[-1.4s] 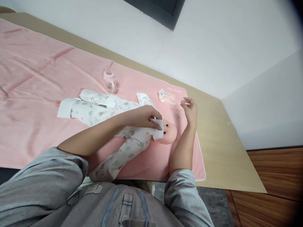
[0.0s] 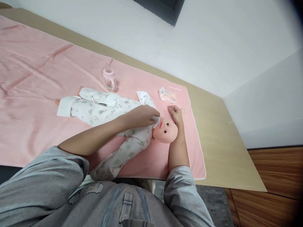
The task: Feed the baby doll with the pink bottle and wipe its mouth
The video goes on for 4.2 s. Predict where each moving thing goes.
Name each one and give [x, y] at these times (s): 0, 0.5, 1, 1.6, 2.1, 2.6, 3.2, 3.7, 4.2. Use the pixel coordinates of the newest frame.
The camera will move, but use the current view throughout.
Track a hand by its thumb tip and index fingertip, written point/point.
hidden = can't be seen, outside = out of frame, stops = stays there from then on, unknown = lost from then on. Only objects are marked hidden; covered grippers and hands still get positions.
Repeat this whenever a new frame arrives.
white wipe: [156, 121] [159, 119] [161, 119] [162, 118] [162, 120] [161, 119] [161, 119] [156, 122] [155, 123]
left hand: [153, 120]/[150, 122] [154, 117]/[155, 121] [155, 117]/[161, 122] [152, 116]/[161, 121] [154, 118]/[161, 124] [154, 119]/[161, 123] [160, 123]/[159, 123] [160, 125]/[153, 125] [156, 127]/[163, 120]

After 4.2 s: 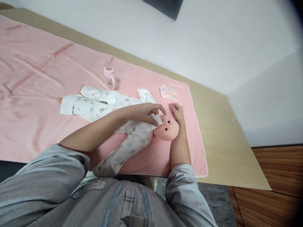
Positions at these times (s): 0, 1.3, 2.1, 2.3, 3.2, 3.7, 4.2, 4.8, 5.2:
white wipe: [156, 120] [154, 120] [155, 123] [155, 122] [155, 116] [156, 116] stops
left hand: [157, 124]/[163, 117] [155, 121]/[159, 121] [157, 124]/[158, 123] [157, 122]/[159, 120] [156, 118]/[162, 116] [157, 119]/[159, 118] [152, 116]/[159, 119] [154, 114]/[162, 117] [150, 114]/[163, 119]

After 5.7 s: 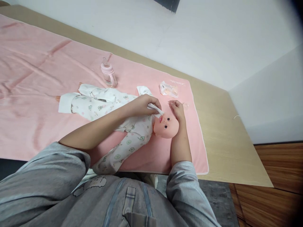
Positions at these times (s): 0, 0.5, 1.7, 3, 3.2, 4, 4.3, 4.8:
white wipe: [156, 110] [157, 112] [158, 110] [158, 113] [158, 111] [155, 113] [154, 117] [154, 121]
left hand: [155, 112]/[160, 111] [153, 113]/[162, 115] [157, 112]/[162, 112] [157, 115]/[163, 115] [156, 114]/[164, 114] [155, 114]/[165, 109] [156, 117]/[161, 118] [156, 120]/[159, 121]

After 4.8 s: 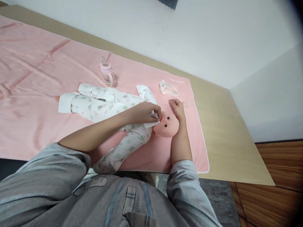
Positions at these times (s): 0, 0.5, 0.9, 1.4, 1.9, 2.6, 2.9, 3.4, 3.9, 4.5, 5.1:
white wipe: [153, 120] [153, 119] [155, 114] [155, 109] [156, 111] [157, 112] [157, 113] [157, 114] [159, 116] [159, 116] [149, 97]
left hand: [155, 119]/[158, 120] [155, 119]/[159, 118] [154, 116]/[159, 114] [153, 111]/[160, 108] [153, 111]/[161, 109] [150, 112]/[161, 113] [150, 112]/[161, 113] [155, 113]/[162, 114] [154, 115]/[163, 116] [154, 114]/[163, 115] [151, 95]/[154, 90]
right hand: [171, 102]/[170, 101] [171, 102]/[170, 101] [170, 102]/[170, 101] [171, 102]/[170, 101] [171, 102]/[170, 100] [171, 102]/[170, 101] [171, 102]/[170, 101] [171, 102]/[170, 101] [171, 102]/[170, 100] [171, 102]/[170, 100] [175, 96]/[174, 94]

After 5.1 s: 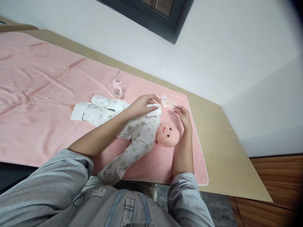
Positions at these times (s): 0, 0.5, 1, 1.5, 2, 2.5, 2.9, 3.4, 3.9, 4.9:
white wipe: [154, 110] [153, 108] [149, 105] [148, 104] [171, 104] [172, 100] stops
pink baby bottle: [118, 88] [118, 88] [118, 88] [118, 88] [118, 88] [118, 88] [118, 89] [118, 89] [120, 89] [129, 85]
left hand: [158, 108]/[160, 104] [155, 106]/[157, 103] [149, 101]/[149, 101] [147, 102]/[148, 101] [130, 81]/[131, 80] [110, 71]/[111, 74] [116, 84]/[113, 77] [117, 95]/[115, 79] [120, 94]/[118, 82] [130, 90]/[130, 79]
right hand: [176, 109]/[175, 107] [158, 111]/[160, 104] [152, 109]/[153, 99] [152, 103]/[152, 99] [174, 101]/[177, 97] [176, 99]/[175, 97] [183, 106]/[182, 103] [181, 117]/[189, 114] [181, 118]/[190, 115] unknown

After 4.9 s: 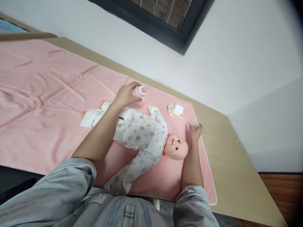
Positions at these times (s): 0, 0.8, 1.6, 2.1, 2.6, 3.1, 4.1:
pink baby bottle: [139, 94] [172, 116] [201, 113] [200, 127] stops
clear bottle cap: hidden [185, 115] [214, 113] [208, 124] stops
left hand: [141, 100]/[142, 88] [171, 125]/[176, 101] [184, 155]/[197, 152] unknown

